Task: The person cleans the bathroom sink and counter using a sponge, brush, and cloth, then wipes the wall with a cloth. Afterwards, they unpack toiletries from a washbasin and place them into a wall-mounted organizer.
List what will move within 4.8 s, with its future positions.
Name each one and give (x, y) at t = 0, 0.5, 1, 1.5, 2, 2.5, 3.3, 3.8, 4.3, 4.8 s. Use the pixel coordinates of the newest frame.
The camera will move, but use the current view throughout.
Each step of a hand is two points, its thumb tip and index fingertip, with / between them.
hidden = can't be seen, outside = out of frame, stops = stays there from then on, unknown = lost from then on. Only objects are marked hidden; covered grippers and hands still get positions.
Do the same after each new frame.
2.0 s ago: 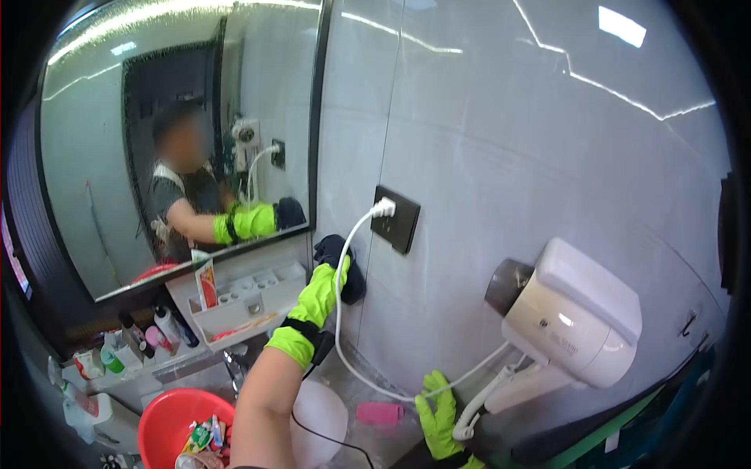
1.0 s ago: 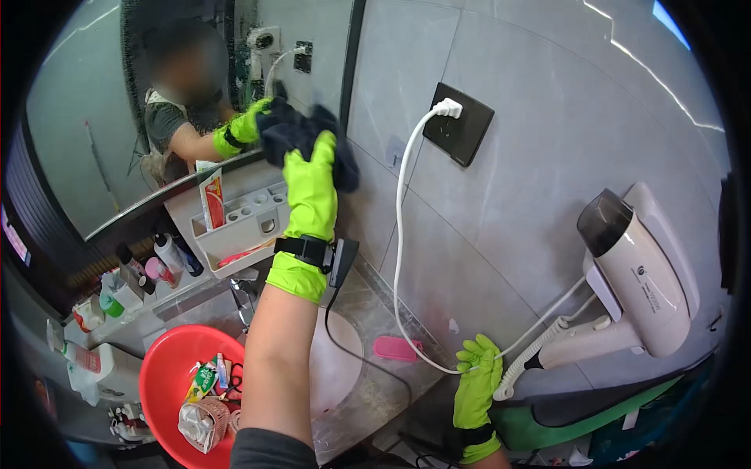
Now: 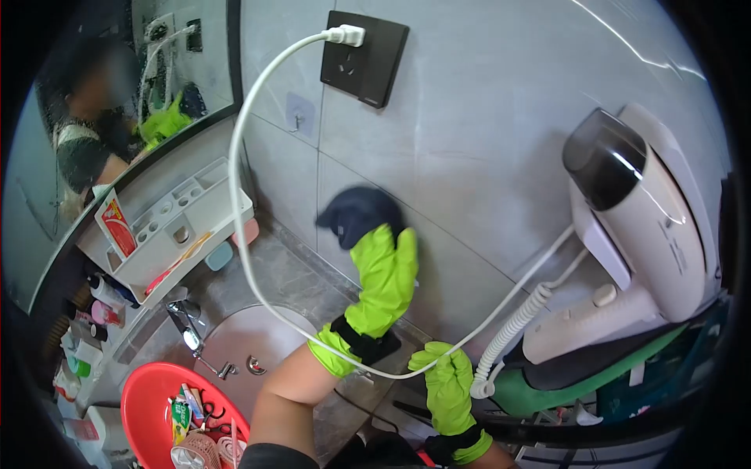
dark navy cloth: (361, 217) (453, 325) (535, 348) (577, 332) (559, 359) (695, 331) hidden hidden hidden hidden
left hand: (412, 245)/(386, 218) (454, 360)/(466, 348) (541, 374)/(558, 355) (578, 359)/(596, 337) (559, 381)/(578, 364) (669, 387)/(684, 376) unknown
right hand: (444, 358)/(432, 345) (445, 384)/(440, 364) (497, 438)/(504, 407) (550, 457)/(557, 434) outside/(564, 453) outside/(546, 456) outside outside unknown

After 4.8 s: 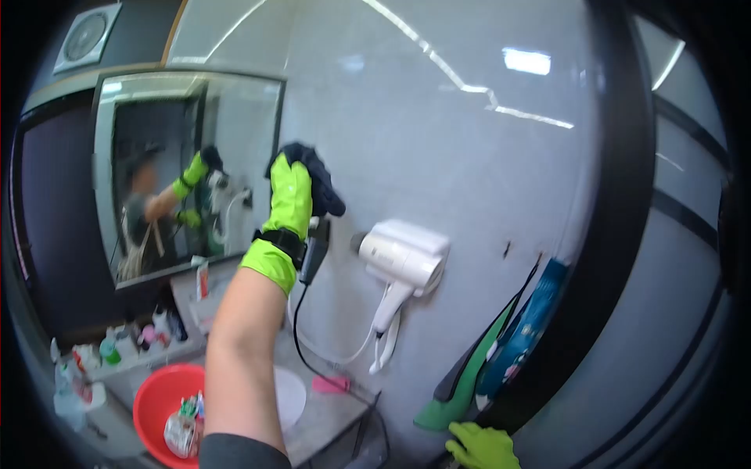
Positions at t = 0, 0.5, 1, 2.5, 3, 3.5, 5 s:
dark navy cloth: (309, 176) (387, 443) (452, 335) (326, 423) (328, 423) (325, 415) (329, 414)
small white plastic basket: (181, 435) (181, 435) (181, 435) (272, 278) (292, 284) (283, 280) (283, 280)
pink toothbrush: hidden (222, 434) (222, 434) (222, 434) (222, 434) (222, 434) (255, 257)
green and yellow toothpaste tube: (188, 408) (188, 408) (188, 408) (188, 408) (188, 408) (188, 408) (173, 372)
left hand: (311, 160)/(319, 165) (395, 446)/(390, 428) (287, 434)/(287, 424) (262, 283)/(252, 267) (278, 282)/(267, 271) (136, 351)/(136, 351) (204, 412)/(199, 398)
right hand: (456, 447)/(459, 429) (386, 444)/(406, 411) (427, 343)/(423, 324) (325, 396)/(326, 389) (325, 395)/(326, 388) (307, 397)/(303, 382) (250, 258)/(250, 257)

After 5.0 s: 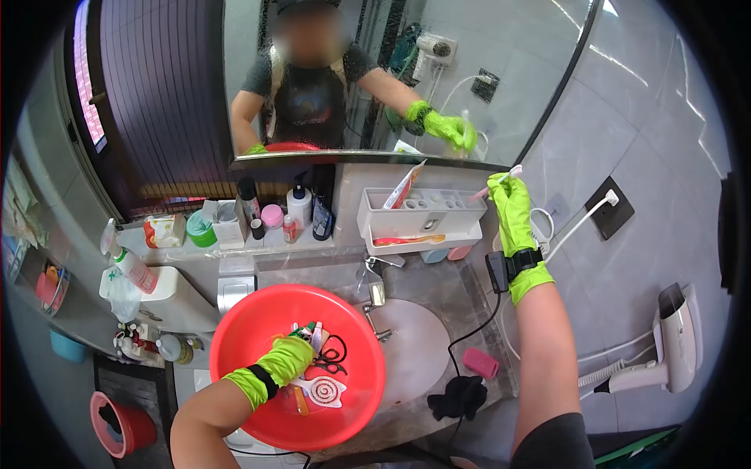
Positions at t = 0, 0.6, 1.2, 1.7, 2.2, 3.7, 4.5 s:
pink toothbrush: (498, 183) (471, 183) (447, 187) stops
black-handled scissors: (327, 360) (329, 351) (393, 282) (373, 186) (384, 186) stops
green and yellow toothpaste tube: (307, 332) (318, 341) (318, 341) (287, 349) (293, 341) (478, 198) (481, 196)
small white and blue tube: (318, 337) (318, 337) (318, 337) (318, 337) (318, 337) (325, 341) (371, 326)
small beige bottle: (317, 342) (317, 342) (317, 342) (317, 342) (317, 342) hidden (371, 318)
left hand: (317, 353)/(316, 330) (313, 347)/(314, 339) (383, 320)/(377, 292) (280, 349)/(265, 333) (287, 359)/(280, 353) (328, 342)/(317, 347) (375, 327)/(380, 324)
right hand: (492, 181)/(491, 180) (465, 188)/(466, 179) (398, 279)/(384, 261) (379, 184)/(382, 158) (314, 333)/(317, 330) (487, 179)/(504, 163) (393, 323)/(383, 302)

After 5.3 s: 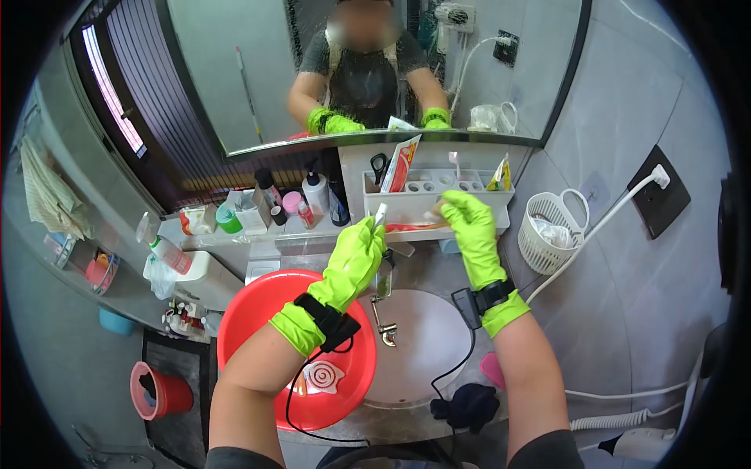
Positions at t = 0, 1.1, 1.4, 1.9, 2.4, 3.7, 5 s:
small white and blue tube: (379, 218) (439, 204) (449, 223) (442, 227) hidden hidden hidden
small beige bottle: (437, 211) (480, 217) stops
white spiral hairbrush: (322, 376) (322, 376) (322, 376) (322, 376) (322, 376) (433, 156) (421, 165)
blue toothbrush: (304, 382) (304, 382) (304, 382) (304, 382) (304, 382) (304, 382) (308, 352)
orange comb: (298, 386) (298, 386) (298, 386) (298, 386) (298, 386) (294, 357) (302, 362)
left hand: (384, 234)/(382, 233) (422, 219)/(424, 208) (423, 228)/(432, 219) (403, 225)/(406, 197) (284, 358)/(290, 338) (306, 354)/(297, 342) (309, 378)/(301, 356)
right hand: (446, 205)/(444, 195) (479, 216)/(476, 207) (484, 220)/(480, 208) (484, 223)/(486, 206) (425, 302)/(423, 295) (442, 163)/(436, 150) (310, 332)/(316, 330)

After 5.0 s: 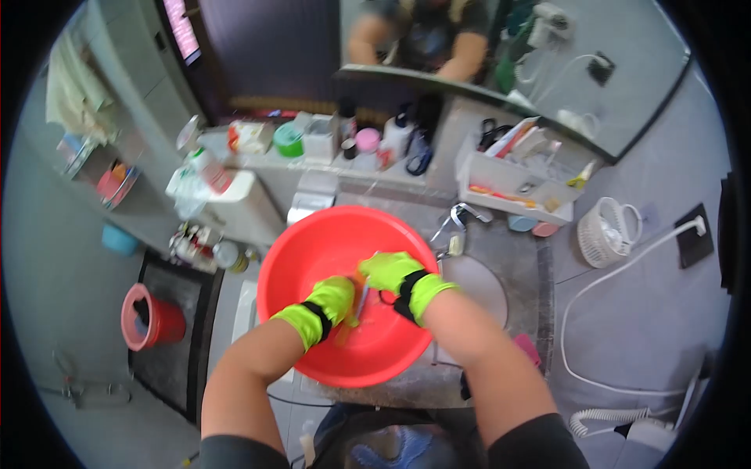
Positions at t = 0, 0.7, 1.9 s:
blue toothbrush: (363, 300) (555, 186) (569, 165)
orange comb: (350, 311) (352, 278) (499, 116)
left hand: (355, 329)/(346, 304) (357, 296)/(352, 268) (480, 148)/(465, 137)
right hand: (368, 279)/(372, 278) (566, 172)/(589, 145) (489, 237)/(483, 225)

